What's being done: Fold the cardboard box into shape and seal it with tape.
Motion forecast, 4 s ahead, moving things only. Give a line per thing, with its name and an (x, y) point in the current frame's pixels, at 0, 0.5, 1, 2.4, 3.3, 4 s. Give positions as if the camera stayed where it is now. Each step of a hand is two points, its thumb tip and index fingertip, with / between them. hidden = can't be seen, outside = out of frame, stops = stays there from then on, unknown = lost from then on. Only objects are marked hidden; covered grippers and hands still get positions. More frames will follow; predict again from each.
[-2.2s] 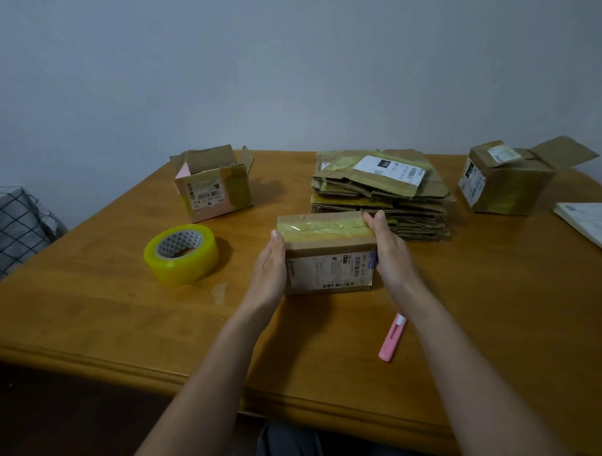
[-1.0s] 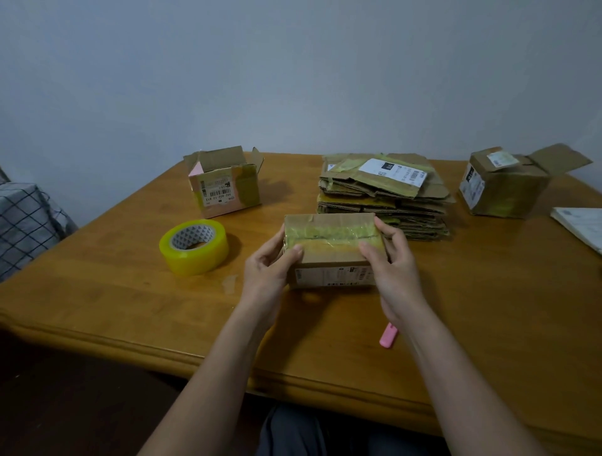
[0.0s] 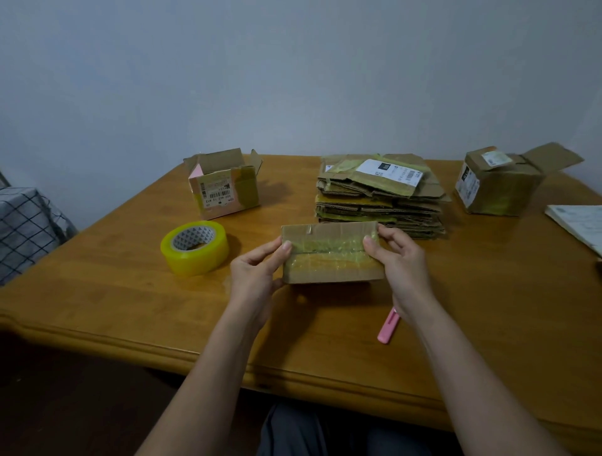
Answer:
brown cardboard box with white and blue label: (332, 253) (386, 234) (511, 204) (502, 216) stops
small cardboard box covered in yellowish tape: (378, 176) (378, 176) (378, 176) (376, 170) (318, 242) (319, 251)
left hand: (290, 246)/(287, 240) (355, 234)/(352, 191) (401, 195)/(411, 174) (333, 179)/(324, 155) (271, 228)/(252, 206) (281, 228)/(262, 201)
right hand: (363, 239)/(367, 224) (446, 225)/(440, 227) (537, 237)/outside (411, 181)/(413, 172) (379, 215)/(386, 195) (348, 228)/(359, 198)

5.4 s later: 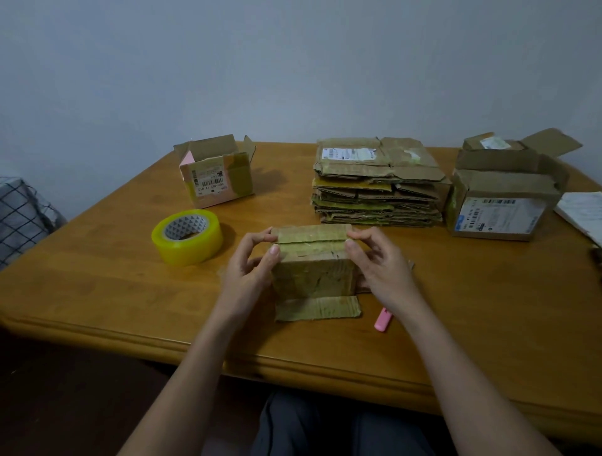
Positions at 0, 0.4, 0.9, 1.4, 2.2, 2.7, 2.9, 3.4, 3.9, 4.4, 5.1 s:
roll of yellow packing tape: (187, 236) (187, 236) (187, 236) (187, 236) (188, 236) (168, 239) (160, 246) (157, 252) (155, 250) (147, 250) (228, 169)
left hand: (277, 246)/(279, 240) (281, 250)/(288, 234) (284, 248)/(291, 238) (223, 224)/(226, 211) (172, 231)/(172, 238) (145, 243)/(136, 243) (136, 247)/(117, 221) (129, 263)/(114, 242) (128, 264)/(119, 245) (118, 266)/(105, 244) (197, 183)/(183, 152)
right hand: (346, 242)/(343, 239) (346, 237)/(331, 230) (341, 239)/(330, 230) (322, 218)/(313, 199) (210, 234)/(222, 229) (192, 262)/(207, 239) (192, 284)/(200, 241) (196, 278)/(202, 274) (207, 266)/(205, 265) (221, 258)/(218, 264) (319, 177)/(318, 177)

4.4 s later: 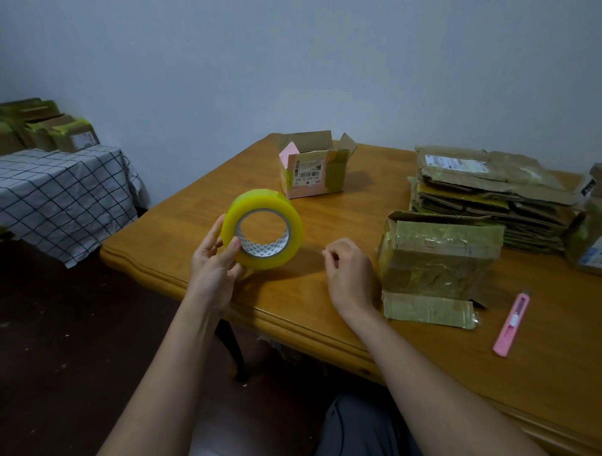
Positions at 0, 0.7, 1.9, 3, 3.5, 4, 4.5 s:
small cardboard box covered in yellowish tape: (438, 262) (438, 262) (438, 262) (438, 262) (438, 262) (439, 271) (428, 270)
roll of yellow packing tape: (262, 228) (378, 163) (414, 204) (434, 205) (433, 206) (408, 202) (384, 203)
left hand: (240, 239)/(227, 217) (351, 173)/(333, 142) (391, 207)/(382, 171) (406, 201)/(407, 163) (402, 205)/(404, 166) (383, 206)/(381, 163) (357, 203)/(365, 159)
right hand: (328, 248)/(324, 254) (473, 183)/(468, 183) (530, 241)/(507, 249) (483, 246)/(475, 266) (497, 271)/(478, 252) (456, 275)/(465, 233) (444, 268)/(446, 230)

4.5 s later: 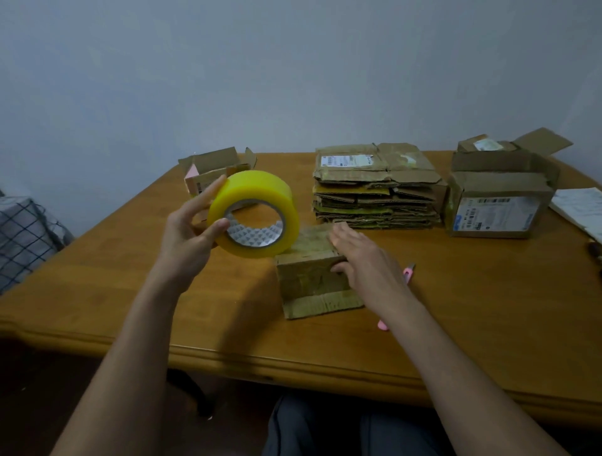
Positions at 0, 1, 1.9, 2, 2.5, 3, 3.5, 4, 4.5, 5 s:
small cardboard box covered in yellowish tape: (316, 266) (305, 259) (324, 256) (324, 255) (331, 256) (340, 254) (338, 253) (344, 250) (344, 250) (331, 249)
roll of yellow packing tape: (253, 214) (229, 260) (250, 274) (250, 275) (239, 282) (242, 287) (239, 289) (246, 289) (237, 291) (230, 288)
pink utility knife: (396, 298) (396, 298) (396, 298) (396, 298) (396, 298) (396, 298) (396, 298) (396, 298) (391, 259) (326, 236)
left hand: (231, 219)/(225, 177) (212, 261)/(204, 235) (263, 245)/(250, 239) (265, 246)/(251, 241) (267, 254)/(254, 243) (272, 240)/(267, 247) (272, 245)/(265, 249) (282, 251)/(278, 256) (269, 246)/(263, 252) (259, 239)/(254, 247)
right hand: (331, 261)/(327, 226) (268, 261)/(296, 223) (294, 263)/(315, 232) (296, 263)/(317, 232) (304, 262)/(322, 232) (314, 256)/(331, 226) (309, 244)/(334, 218) (408, 288)/(389, 270) (370, 251)/(373, 245) (302, 229)/(302, 232)

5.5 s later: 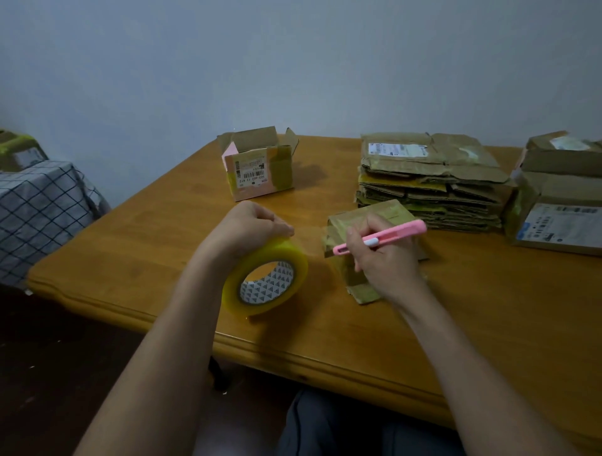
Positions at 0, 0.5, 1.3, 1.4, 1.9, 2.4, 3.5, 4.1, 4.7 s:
small cardboard box covered in yellowish tape: (371, 246) (367, 246) (373, 240) (373, 240) (373, 240) (373, 240) (369, 239) (376, 260) (378, 260)
roll of yellow packing tape: (266, 275) (261, 277) (265, 278) (264, 278) (252, 275) (186, 255) (216, 235) stops
pink utility knife: (378, 239) (383, 224) (458, 306) (467, 316) stops
left hand: (294, 225)/(293, 233) (286, 226)/(282, 235) (306, 234)/(299, 241) (306, 236)/(300, 243) (248, 234)/(214, 166) (182, 255)/(164, 216) (290, 241)/(318, 193) (341, 270)/(370, 247) (367, 285)/(370, 248)
right hand: (348, 226)/(356, 246) (350, 210)/(353, 227) (427, 271)/(419, 263) (365, 267)/(357, 269) (296, 240)/(299, 260) (236, 229)/(240, 247) (359, 231)/(362, 212) (380, 258)/(373, 245) (382, 264)/(374, 244)

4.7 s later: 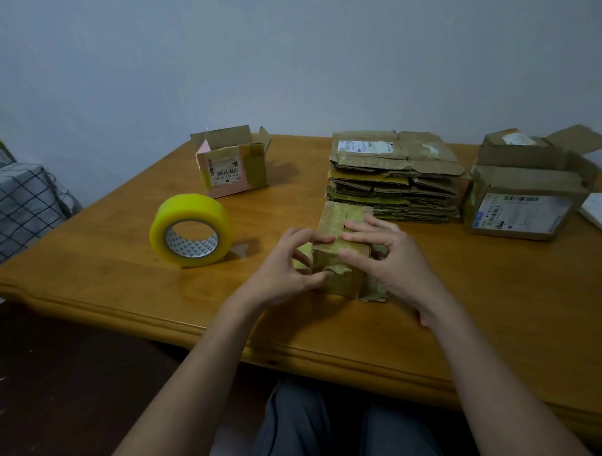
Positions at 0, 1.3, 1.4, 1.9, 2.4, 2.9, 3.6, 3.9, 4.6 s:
small cardboard box covered in yellowish tape: (342, 249) (337, 246) (334, 241) (328, 245) (331, 241) (329, 248) (328, 243) (323, 233) (296, 214)
left hand: (331, 272)/(333, 237) (320, 251)/(322, 241) (311, 246)/(311, 234) (319, 237)/(305, 227) (308, 234)/(287, 203) (309, 219)/(290, 226) (289, 238)/(300, 240) (269, 222)/(286, 222) (289, 232)/(247, 208)
right hand: (340, 250)/(336, 233) (345, 248)/(333, 227) (349, 221)/(355, 189) (318, 229)/(365, 200) (352, 227)/(365, 211) (335, 219)/(358, 226) (354, 235)/(347, 238) (359, 206)/(349, 222) (306, 243)/(314, 223)

